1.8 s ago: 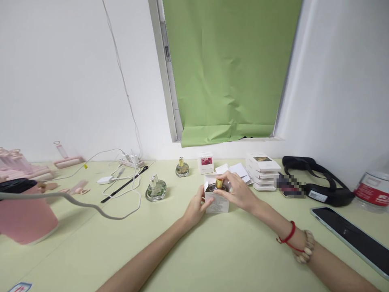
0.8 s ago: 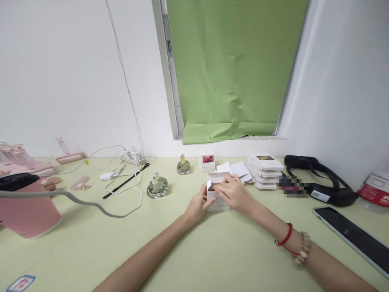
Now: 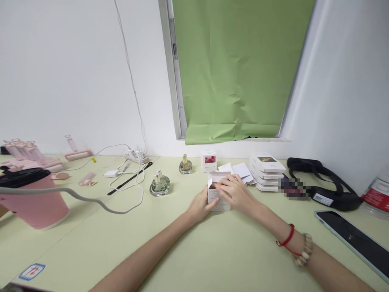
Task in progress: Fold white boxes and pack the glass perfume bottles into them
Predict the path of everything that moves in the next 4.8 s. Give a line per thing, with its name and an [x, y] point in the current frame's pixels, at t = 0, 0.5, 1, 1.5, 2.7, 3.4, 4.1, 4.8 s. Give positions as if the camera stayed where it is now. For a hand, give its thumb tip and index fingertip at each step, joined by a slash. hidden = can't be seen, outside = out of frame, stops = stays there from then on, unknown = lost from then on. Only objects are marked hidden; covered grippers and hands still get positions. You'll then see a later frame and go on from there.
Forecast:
left hand: [218, 198]/[215, 187] [214, 197]/[211, 182] [211, 194]/[212, 179] [211, 194]/[214, 181] [211, 198]/[216, 184] stops
right hand: [218, 189]/[213, 186] [219, 193]/[214, 181] [227, 178]/[222, 172] [225, 183]/[220, 179] [229, 187]/[224, 184] [225, 196]/[222, 181] stops

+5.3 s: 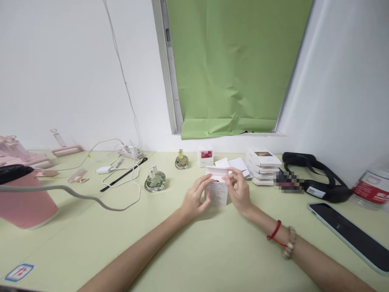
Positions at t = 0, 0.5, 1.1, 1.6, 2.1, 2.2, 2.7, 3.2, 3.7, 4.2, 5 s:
right hand: [226, 178]/[227, 168] [222, 174]/[221, 175] [222, 175]/[218, 175] [220, 177]/[217, 175] [220, 179]/[217, 176] [220, 180]/[217, 176] [221, 178]/[217, 175] [224, 173]/[222, 171] [221, 179]/[211, 174] [220, 178]/[210, 174] [220, 185]/[212, 178]

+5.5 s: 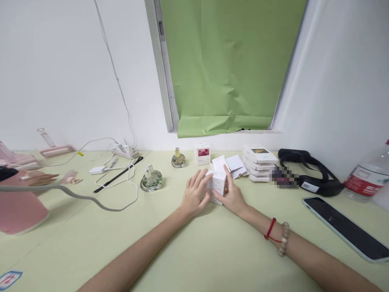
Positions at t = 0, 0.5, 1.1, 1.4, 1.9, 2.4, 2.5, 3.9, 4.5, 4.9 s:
white perfume box with gold picture: [217, 184] [208, 186] [200, 175] [199, 173] [200, 160] [204, 156] stops
white cardboard insert: [219, 162] [219, 162] [219, 162] [219, 162] [219, 162] [219, 162] [219, 162] [216, 180] [220, 180] [220, 183]
left hand: [206, 191]/[211, 176] [208, 192]/[204, 169] [202, 185]/[197, 176] [198, 183]/[193, 175] [198, 171]/[190, 164] [202, 167]/[196, 164] [201, 167]/[197, 165] [216, 188]/[215, 179] [218, 185]/[210, 166] [216, 187]/[216, 176]
right hand: [214, 193]/[222, 170] [211, 205]/[208, 200] [212, 201]/[206, 190] [212, 201]/[207, 192] [212, 201]/[207, 192] [212, 200]/[207, 192] [212, 200]/[207, 191] [219, 191]/[214, 176] [226, 179]/[223, 170] [219, 188]/[220, 173]

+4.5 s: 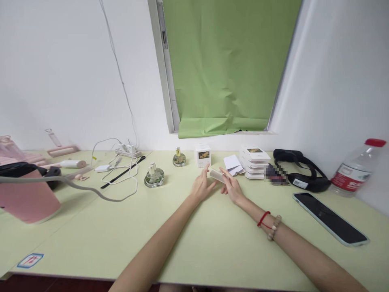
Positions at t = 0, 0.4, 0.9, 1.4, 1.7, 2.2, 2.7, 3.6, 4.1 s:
white cardboard insert: [216, 174] [216, 177] [216, 176] [217, 176] [219, 173] [227, 174] [226, 177] [226, 175] [229, 175]
left hand: [216, 181]/[209, 164] [214, 183]/[214, 174] [216, 181]/[212, 169] [216, 182]/[213, 172] [216, 181]/[212, 173] [219, 182]/[219, 172] [220, 187]/[216, 167] [206, 181]/[210, 168] [222, 192]/[221, 176]
right hand: [223, 176]/[220, 168] [216, 184]/[218, 171] [221, 175]/[219, 171] [221, 176]/[219, 172] [217, 182]/[225, 167] [218, 178]/[229, 170] [234, 168]/[223, 174] [219, 178]/[223, 174] [225, 175]/[223, 175]

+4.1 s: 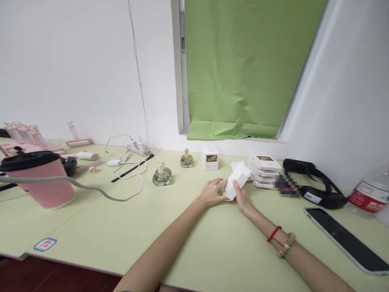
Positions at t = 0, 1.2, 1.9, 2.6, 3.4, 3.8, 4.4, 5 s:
white cardboard insert: [238, 181] [232, 181] [233, 182] [232, 180] [238, 178] [239, 178] [258, 173] [294, 166]
left hand: [229, 198]/[229, 180] [229, 187]/[230, 184] [228, 185]/[229, 183] [225, 184]/[228, 183] [229, 198]/[232, 184] [229, 196]/[230, 186] [223, 188]/[226, 184] [223, 188]/[225, 187]
right hand: [234, 180]/[230, 180] [232, 180]/[231, 172] [234, 178]/[230, 174] [233, 178]/[228, 174] [237, 175]/[230, 178] [232, 179]/[230, 179] [251, 176]/[248, 171] [296, 168]/[285, 164]

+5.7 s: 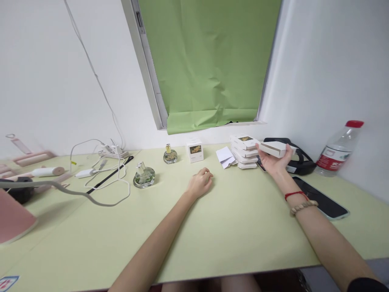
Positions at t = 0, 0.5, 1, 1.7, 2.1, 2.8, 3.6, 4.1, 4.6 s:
white cardboard insert: [275, 149] [266, 148] [265, 149] [250, 152] [236, 160] [229, 167] [242, 162] [239, 164] [239, 164]
flat white box with gold picture: [246, 142] [242, 144] [239, 142] [227, 166] [216, 169] [212, 174] [215, 176] [213, 179] [212, 179]
left hand: [209, 178]/[212, 177] [210, 177]/[211, 165] [209, 177]/[211, 167] [213, 176]/[204, 158] [208, 175]/[209, 167] [213, 182]/[213, 168] [217, 189]/[220, 180] [218, 189]/[221, 183] [216, 190]/[219, 185]
right hand: [287, 145]/[269, 142] [276, 144]/[261, 141] [277, 144]/[261, 141] [258, 148]/[239, 149] [240, 156]/[230, 160] [229, 164]/[221, 166] [234, 167]/[231, 160] stops

